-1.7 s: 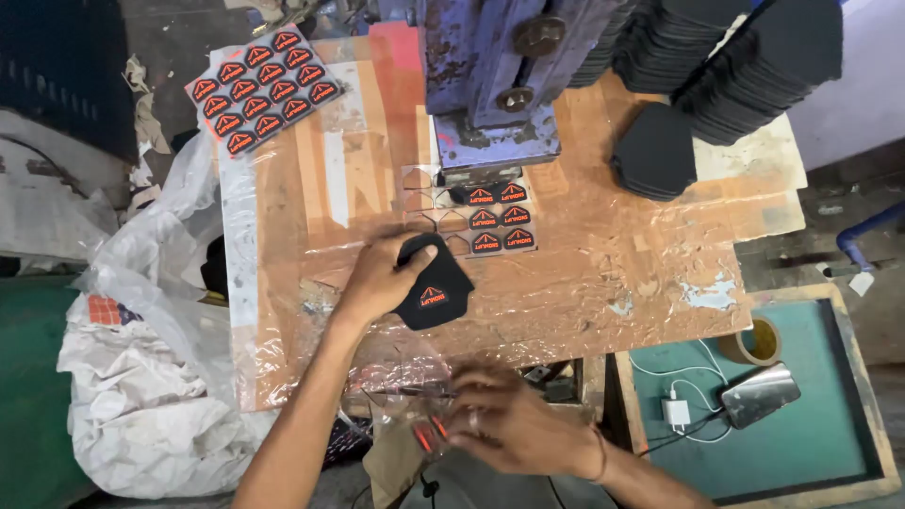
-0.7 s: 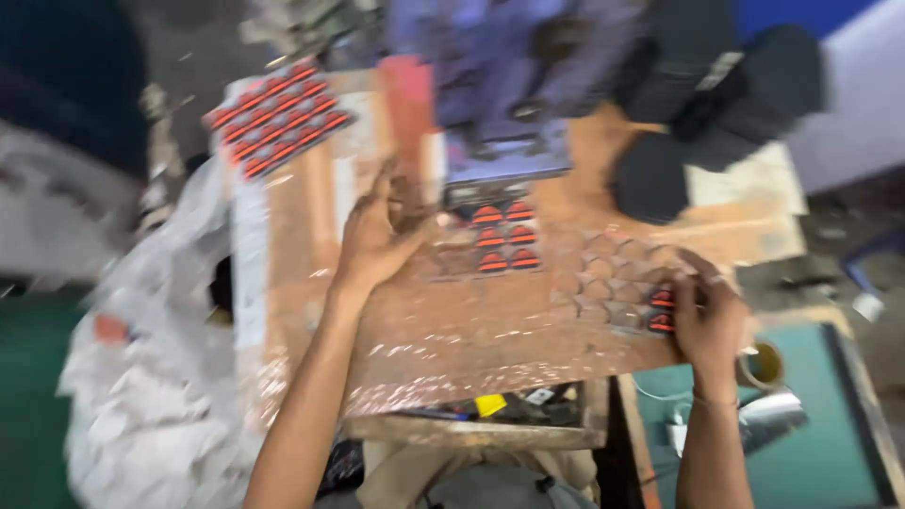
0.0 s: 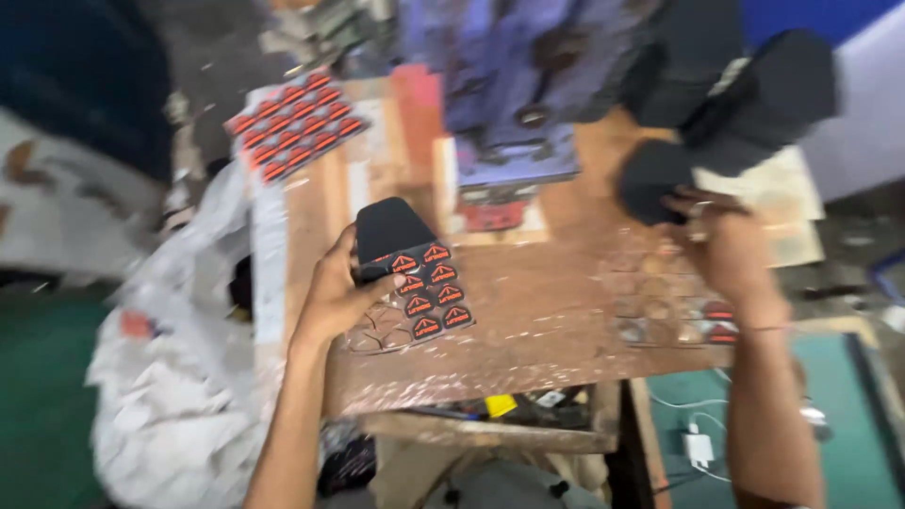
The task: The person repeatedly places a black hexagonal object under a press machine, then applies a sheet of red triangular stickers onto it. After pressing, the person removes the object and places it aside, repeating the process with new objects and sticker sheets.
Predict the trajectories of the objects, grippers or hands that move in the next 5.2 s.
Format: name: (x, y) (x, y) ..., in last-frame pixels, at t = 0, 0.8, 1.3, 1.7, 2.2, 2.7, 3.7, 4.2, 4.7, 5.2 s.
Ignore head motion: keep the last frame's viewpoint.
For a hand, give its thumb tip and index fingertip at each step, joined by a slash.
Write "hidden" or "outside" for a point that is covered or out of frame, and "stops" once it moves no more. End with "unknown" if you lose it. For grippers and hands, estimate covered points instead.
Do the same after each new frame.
black hexagonal fabric piece: (393, 240) (310, 265) (310, 265) (310, 265) (310, 265) (310, 265) (310, 265) (267, 290) (444, 296) (447, 295)
black hexagonal fabric piece: (656, 180) (492, 215) stops
clear sheet with few red stickers: (667, 290) (667, 290) (667, 290) (694, 311) (404, 248) (455, 201) (452, 208) (442, 201) stops
half-used clear sheet of red stickers: (407, 300) (314, 323) (314, 323) (314, 323) (314, 323) (314, 323) (314, 323) (286, 346) (464, 350) (420, 388)
left hand: (404, 282)/(383, 220) (477, 254)/(459, 202) (476, 260)/(467, 219) (475, 264)/(466, 221) (475, 266)/(470, 220) (477, 265)/(465, 216) (478, 269)/(466, 219) (273, 314)/(232, 296) (453, 308)/(428, 260) (455, 272)/(438, 252)
right hand: (663, 231)/(671, 205) (505, 274)/(510, 216) (507, 267)/(517, 216) (757, 333)/(759, 342) (471, 263)/(456, 241) (519, 225)/(520, 210) (513, 236)/(513, 220) (587, 325)/(586, 306) (490, 308)/(490, 290) (477, 427)/(470, 419)

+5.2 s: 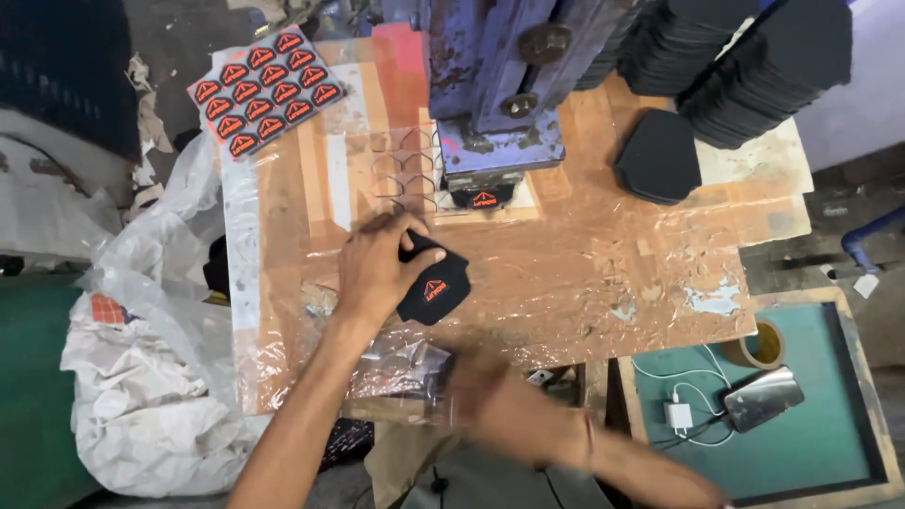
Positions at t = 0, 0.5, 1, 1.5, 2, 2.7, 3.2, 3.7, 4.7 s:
black hexagonal fabric piece: (431, 283) (308, 273) hidden hidden hidden hidden hidden hidden hidden
black hexagonal fabric piece: (479, 195) (479, 195) (484, 187) (446, 211) (316, 237) (319, 244) stops
black hexagonal fabric piece: (659, 154) (659, 154) (659, 154) (654, 150) (492, 241) (475, 187) stops
clear sheet with few red stickers: (427, 177) (427, 177) (423, 169) (402, 223) (286, 267) (291, 280) stops
half-used clear sheet of red stickers: (407, 379) (573, 270) (624, 261) (644, 269) (644, 269) (644, 269) (700, 281) (460, 252) (461, 196)
left hand: (439, 257)/(420, 236) (368, 297)/(374, 284) (463, 231)/(471, 191) (423, 273)/(434, 240) (348, 296)/(327, 267) (463, 238)/(451, 193) (460, 239)/(451, 197) (458, 252)/(458, 199) (457, 244)/(455, 200)
right hand: (467, 416)/(461, 409) (637, 255)/(637, 239) (686, 242)/(690, 226) (656, 202)/(669, 172) (497, 341)/(510, 277) (496, 243)/(500, 190) (720, 299)/(741, 311) (516, 263)/(508, 236) (516, 208)/(525, 166)

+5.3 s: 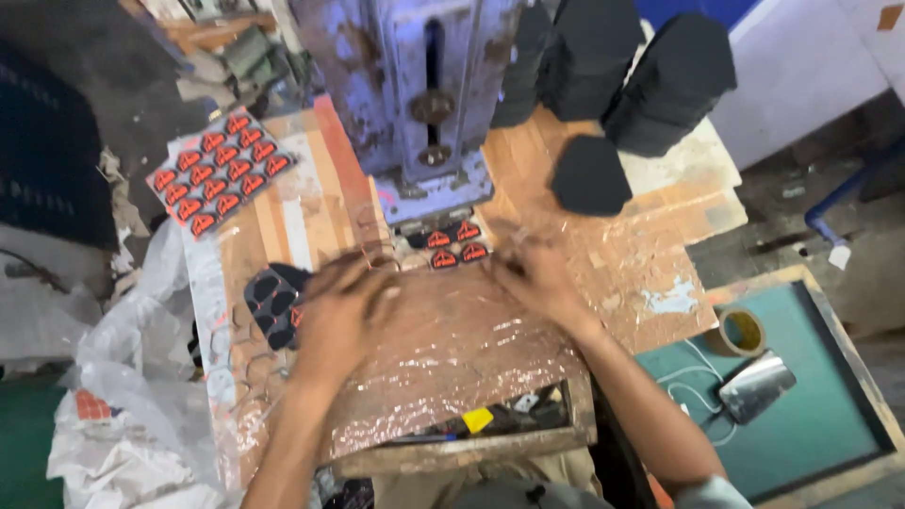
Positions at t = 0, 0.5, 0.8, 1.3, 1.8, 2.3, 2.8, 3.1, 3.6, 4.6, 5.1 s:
black hexagonal fabric piece: (283, 304) (392, 315) (386, 327) (371, 319) hidden hidden hidden hidden hidden hidden hidden
black hexagonal fabric piece: (433, 235) (433, 235) (433, 235) (433, 235) (433, 235) (429, 233) (288, 294) (253, 303) (247, 306) stops
black hexagonal fabric piece: (591, 174) (591, 174) (591, 174) (591, 174) (591, 174) (591, 174) (578, 181) (452, 290) (431, 236) (423, 237) (423, 237)
clear sheet with few red stickers: (262, 339) (378, 350) (374, 374) (538, 309) (569, 272) (607, 285) (607, 285) (607, 285) (607, 285) (555, 290) (394, 222)
half-used clear sheet of red stickers: (421, 238) (421, 238) (421, 238) (421, 238) (421, 238) (431, 247) (305, 332) (258, 346) (250, 344) stops
left hand: (396, 295)/(390, 265) (382, 310)/(363, 296) (368, 310)/(363, 310) (439, 346)/(428, 321) (300, 300)/(250, 265) (437, 234)/(410, 181) (306, 332)/(275, 297) (285, 320)/(211, 269) (426, 283)/(411, 236) (427, 285)/(410, 245) (425, 290)/(408, 243)
right hand: (493, 263)/(499, 234) (424, 336)/(416, 304) (399, 331)/(398, 319) (585, 298)/(582, 302) (630, 247)/(627, 233) (632, 255)/(650, 224) (603, 205)/(604, 193) (475, 373)/(479, 319) (455, 272)/(453, 227) (566, 331)/(553, 315) (469, 214)/(465, 199)

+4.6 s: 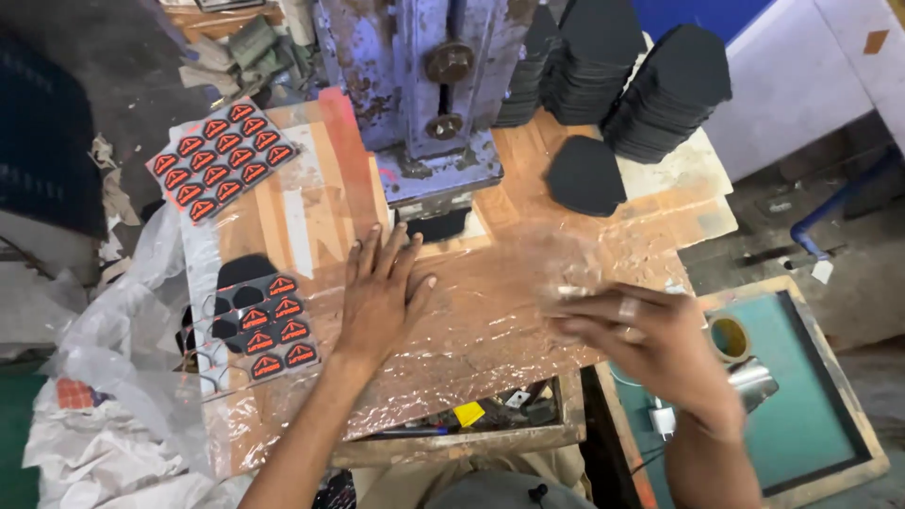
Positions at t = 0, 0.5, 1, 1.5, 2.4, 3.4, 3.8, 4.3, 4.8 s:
black hexagonal fabric piece: (250, 296) (250, 296) (250, 296) (250, 296) (250, 296) (250, 296) (250, 296) (184, 341) (412, 295)
clear sheet with few red stickers: (566, 283) (397, 217) (385, 217) (385, 217) (377, 213) stops
half-used clear sheet of red stickers: (256, 332) (256, 332) (256, 332) (256, 332) (256, 332) (256, 332) (256, 332) (202, 384) (420, 340)
left hand: (431, 280)/(415, 240) (429, 285)/(413, 237) (439, 290)/(417, 238) (439, 289)/(410, 234) (434, 288)/(408, 232) (434, 286)/(406, 231) (434, 287)/(406, 233) (213, 355)/(177, 341) (392, 287)/(352, 242)
right hand: (575, 325)/(563, 308) (473, 211)/(469, 196) (453, 216)/(458, 217) (465, 248)/(461, 222) (465, 265)/(451, 230) (466, 272)/(459, 225) (468, 271)/(461, 228) (527, 323)/(523, 298) (465, 297)/(456, 287)

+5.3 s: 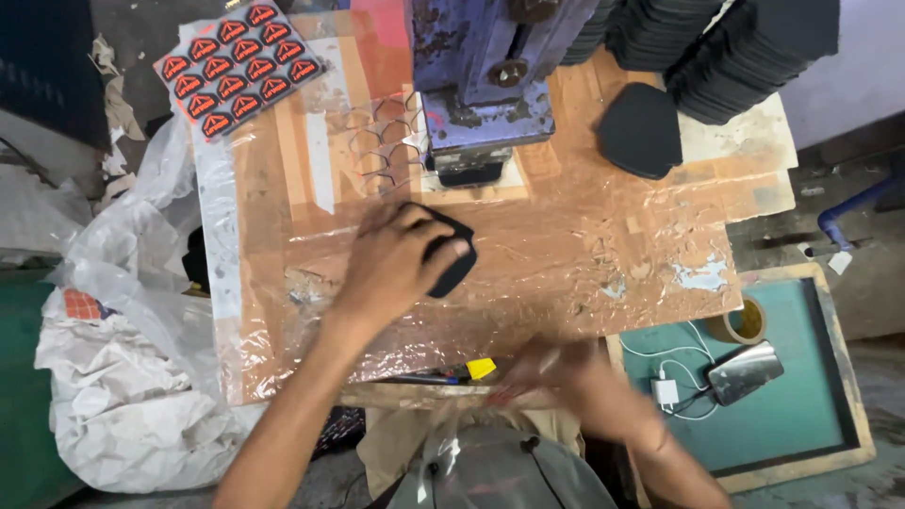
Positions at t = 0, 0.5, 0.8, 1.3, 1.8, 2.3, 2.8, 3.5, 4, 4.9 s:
black hexagonal fabric piece: (438, 250) (185, 240) hidden hidden hidden hidden hidden hidden hidden hidden
black hexagonal fabric piece: (470, 173) (470, 173) (470, 156) (462, 184) (285, 229) (277, 232) stops
black hexagonal fabric piece: (641, 129) (641, 129) (641, 129) (656, 123) (495, 205) (473, 170) stops
clear sheet with few red stickers: (404, 146) (404, 146) (404, 130) (415, 185) (254, 256) (243, 257) stops
half-used clear sheet of red stickers: (474, 417) (589, 256) (611, 239) (652, 252) (652, 252) (652, 252) (646, 256) (450, 211) (446, 150) (449, 156)
left hand: (462, 247)/(449, 232) (254, 253)/(232, 221) (443, 211)/(464, 172) (437, 239)/(454, 211) (379, 268)/(355, 213) (451, 214)/(437, 165) (449, 217)/(445, 179) (447, 230)/(443, 172) (454, 226)/(440, 170) (450, 225)/(435, 174)
right hand: (520, 395)/(506, 391) (651, 241)/(658, 223) (668, 223)/(677, 206) (648, 177)/(662, 146) (495, 312)/(507, 244) (494, 222)/(498, 164) (657, 253)/(729, 214) (507, 235)/(503, 197) (502, 168)/(513, 133) (502, 173)/(503, 179)

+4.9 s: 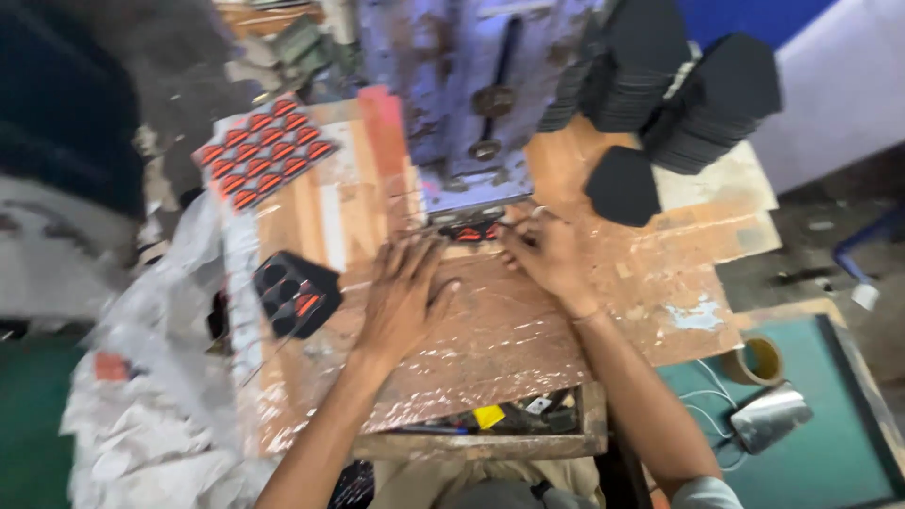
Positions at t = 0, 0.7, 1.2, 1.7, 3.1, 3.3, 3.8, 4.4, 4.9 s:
black hexagonal fabric piece: (298, 294) (404, 322) (430, 316) (268, 305) hidden hidden hidden hidden hidden
black hexagonal fabric piece: (468, 230) (468, 230) (468, 230) (468, 230) (468, 230) (468, 230) (468, 230) (450, 240) (307, 279)
black hexagonal fabric piece: (624, 184) (624, 184) (624, 184) (624, 184) (624, 184) (624, 184) (624, 184) (628, 183) (484, 255)
clear sheet with few red stickers: (271, 318) (387, 360) hidden hidden hidden hidden hidden hidden hidden
half-used clear sheet of red stickers: (450, 223) (462, 229) (462, 229) (462, 229) (462, 229) (462, 229) (462, 229) (452, 250) (292, 285)
full sheet of red stickers: (264, 151) (264, 151) (264, 151) (264, 151) (272, 167) (256, 165) (642, 291) (653, 286) (653, 286)
left hand: (455, 283)/(439, 238) (408, 283)/(396, 278) (448, 267)/(442, 292) (343, 311)/(347, 294) (283, 197)/(286, 186) (271, 206)/(281, 189) (459, 275)/(447, 244) (433, 296)/(445, 264) (385, 329)/(361, 279)
right hand: (500, 233)/(502, 238) (458, 303)/(446, 278) (493, 344)/(487, 326) unknown

